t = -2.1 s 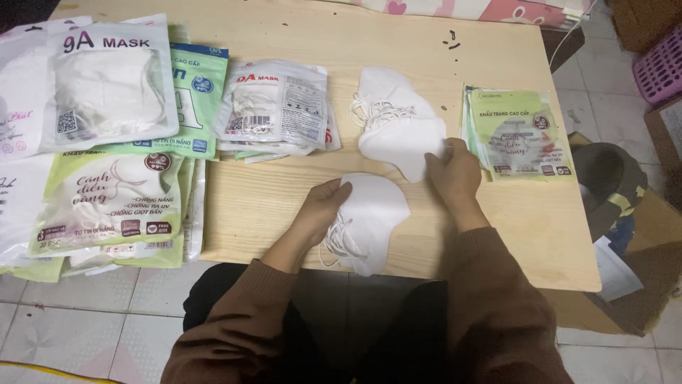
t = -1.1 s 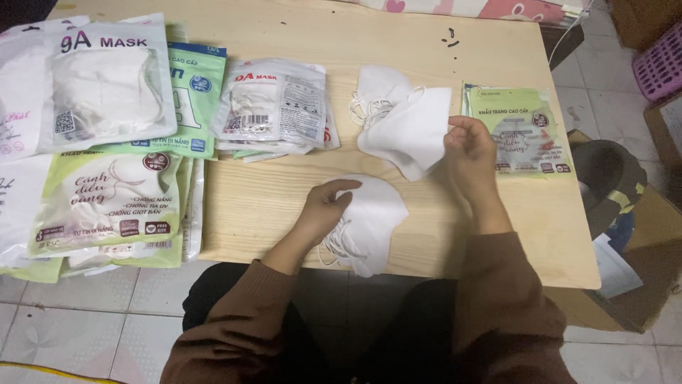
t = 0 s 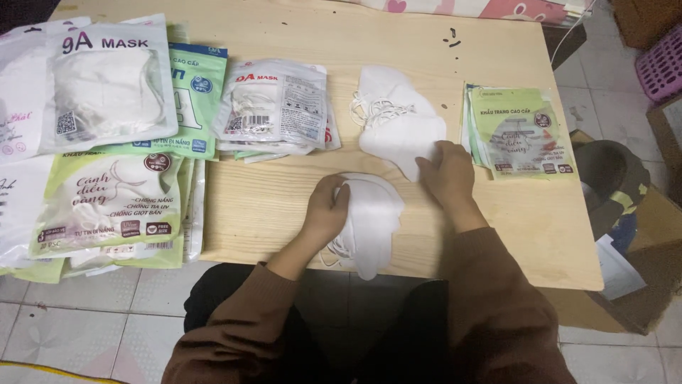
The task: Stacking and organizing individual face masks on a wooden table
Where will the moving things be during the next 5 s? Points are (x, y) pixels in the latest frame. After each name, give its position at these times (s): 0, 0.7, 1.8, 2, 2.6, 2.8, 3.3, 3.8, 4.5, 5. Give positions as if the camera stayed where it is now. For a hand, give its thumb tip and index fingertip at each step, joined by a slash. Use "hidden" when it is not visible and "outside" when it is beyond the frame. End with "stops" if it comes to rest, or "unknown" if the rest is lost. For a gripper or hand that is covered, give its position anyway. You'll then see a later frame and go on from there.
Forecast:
white folded face mask: (405, 142) (404, 143) (413, 151) (382, 209) (373, 222) (374, 223) (374, 224) (368, 233) hidden hidden
white folded face mask: hidden hidden hidden (404, 137) (404, 137) (405, 141) (405, 139) (410, 174) (372, 212) (369, 218)
right hand: (421, 159)/(438, 146) (427, 157)/(440, 141) (443, 136)/(443, 132) (396, 175)/(393, 169) (386, 175)/(386, 170) (426, 154)/(443, 145) (433, 143)/(439, 139) (430, 154)/(436, 126) (376, 185)/(373, 166) (361, 201)/(360, 174)

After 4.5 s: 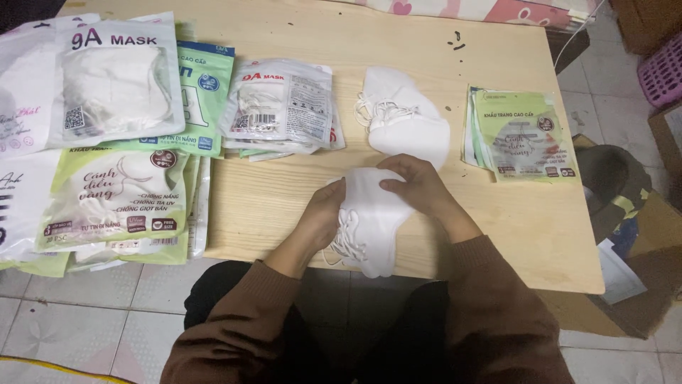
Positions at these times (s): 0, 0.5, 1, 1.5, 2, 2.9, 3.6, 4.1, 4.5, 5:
stack of white face masks: (370, 228) (370, 229) (360, 229) (372, 230) (373, 231) (322, 200) (356, 214) stops
white folded face mask: (376, 211) (373, 217) (405, 218) (383, 227) (381, 229) hidden hidden hidden hidden hidden
small bunch of white face masks: hidden hidden hidden hidden hidden (371, 229) (413, 144) (405, 148) stops
white folded face mask: hidden hidden hidden hidden hidden hidden hidden (411, 150) (428, 173) (361, 218)
left hand: (346, 181)/(359, 182) (354, 188)/(365, 185) (355, 187)/(363, 185) (358, 189)/(370, 189) (357, 186)/(370, 187) (305, 160)/(312, 148) (330, 171)/(339, 160) (347, 183)/(353, 174) stops
right hand: (380, 185)/(377, 166) (366, 200)/(364, 174) (405, 176)/(402, 166) (377, 187)/(374, 173) (373, 186)/(370, 179) (360, 212)/(371, 172) (425, 146)/(449, 143) (432, 149)/(448, 134) (435, 142)/(444, 138) (361, 190)/(364, 183)

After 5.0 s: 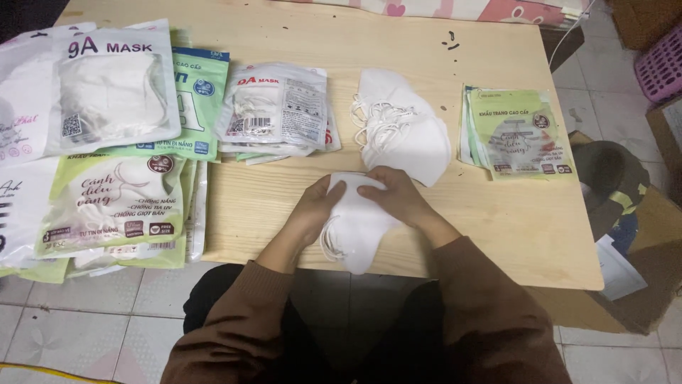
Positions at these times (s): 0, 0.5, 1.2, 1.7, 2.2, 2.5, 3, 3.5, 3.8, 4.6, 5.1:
white folded face mask: (410, 147) (407, 150) (408, 151) (411, 151) (365, 215) (363, 218) (363, 219) (361, 222) hidden hidden hidden
white folded face mask: hidden hidden hidden hidden (411, 143) (411, 143) (410, 149) (412, 147) (383, 196) (370, 215) (379, 218)
right hand: (357, 192)/(361, 185) (429, 154)/(454, 139) (435, 154)/(448, 143) (433, 138)/(441, 132) (371, 191)/(369, 181) (385, 181)/(387, 165) (428, 158)/(453, 135) (444, 137)/(451, 128) (402, 171)/(401, 152) (379, 187)/(372, 173) (385, 181)/(381, 169)

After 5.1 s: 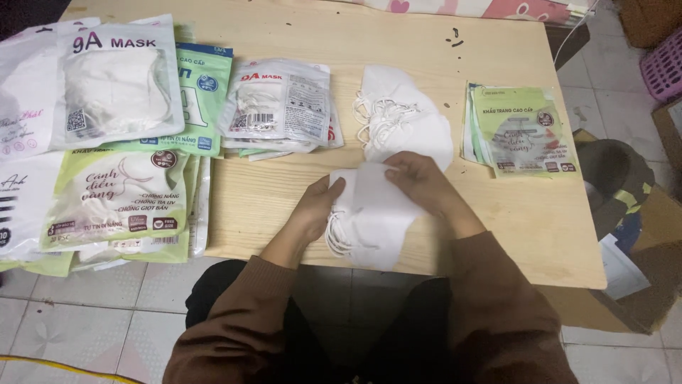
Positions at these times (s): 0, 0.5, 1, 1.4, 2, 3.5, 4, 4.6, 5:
white folded face mask: (382, 213) (368, 215) (369, 216) (367, 219) hidden hidden hidden hidden hidden
white folded face mask: (416, 138) (416, 138) (411, 145) (418, 144) (368, 212) (364, 234) hidden hidden hidden
white folded face mask: hidden hidden hidden hidden (413, 142) (398, 170) (372, 209) (383, 200) (371, 212)
right hand: (387, 177)/(384, 165) (410, 148)/(406, 145) (432, 157)/(456, 134) (451, 133)/(453, 126) (373, 186)/(371, 178) (422, 157)/(423, 142) (387, 181)/(385, 168) (400, 169)/(397, 158) (380, 182)/(377, 171)

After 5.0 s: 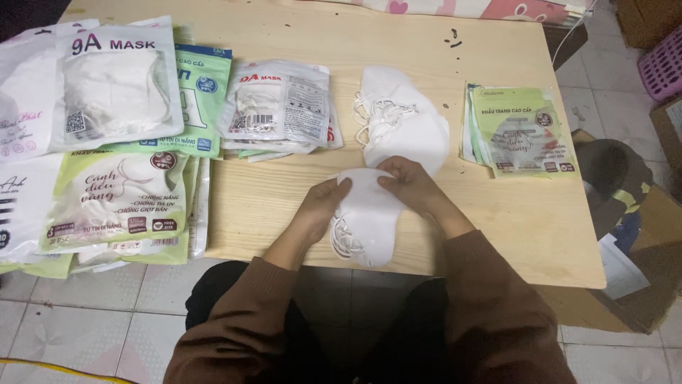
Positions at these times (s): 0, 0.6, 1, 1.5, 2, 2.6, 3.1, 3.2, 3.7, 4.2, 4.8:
stack of white face masks: (364, 220) (370, 218) (367, 211) (365, 225) (365, 217) (368, 216) (382, 223) (386, 228) (376, 232) (381, 220) (394, 206)
white folded face mask: (370, 212) (373, 202) (369, 207) (366, 226) hidden hidden hidden hidden hidden hidden hidden
white folded face mask: (410, 138) (413, 142) (415, 142) (402, 168) (370, 211) (372, 214) (387, 221) (391, 225) (381, 230) hidden hidden
white folded face mask: hidden hidden hidden hidden (411, 142) (411, 142) (411, 142) (413, 143) (426, 172) (385, 217) (399, 201)
left hand: (352, 180)/(357, 182) (350, 185)/(354, 173) (338, 178)/(347, 175) (340, 182)/(350, 179) (337, 177)/(349, 175) (349, 184)/(353, 178) (355, 197)/(361, 190) (358, 202)/(364, 195) (352, 206)/(357, 195) (357, 191)/(361, 182) (375, 171)/(377, 162)
right hand: (379, 182)/(376, 171) (425, 161)/(449, 141) (439, 142)/(449, 137) (435, 157)/(444, 133) (385, 185)/(386, 173) (431, 151)/(434, 143) (428, 152)/(458, 122) (432, 153)/(462, 120) (448, 157)/(447, 151) (403, 196)/(398, 190) (433, 151)/(456, 131)

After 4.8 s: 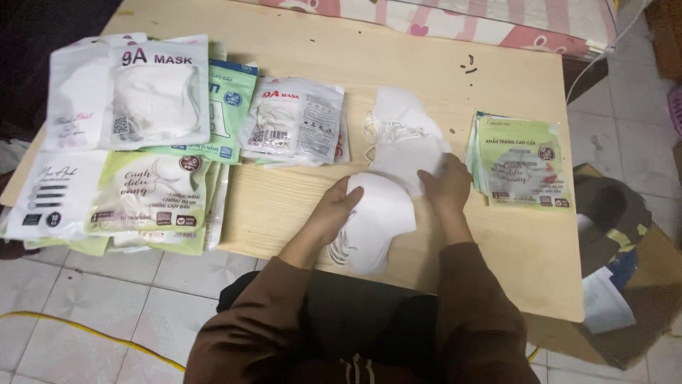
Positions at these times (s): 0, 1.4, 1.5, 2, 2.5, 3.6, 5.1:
stack of white face masks: (372, 220) (360, 215) (362, 216) (360, 216) (355, 218) (357, 223) (356, 214)
white folded face mask: (408, 161) (365, 210) (367, 212) (365, 212) (357, 215) hidden hidden
white folded face mask: hidden (402, 155) (402, 155) (404, 154) (435, 180) (369, 214) (362, 211)
left hand: (358, 186)/(363, 177) (350, 176)/(357, 170) (353, 177)/(360, 170) (353, 179)/(359, 173) (348, 176)/(354, 173) (358, 181)/(366, 179) (357, 178)/(357, 171)
right hand: (421, 172)/(446, 156) (422, 165)/(434, 160) (420, 170)/(450, 156) (428, 166)/(446, 153) (474, 164)/(487, 151) (390, 181)/(390, 172) (385, 178)/(386, 171)

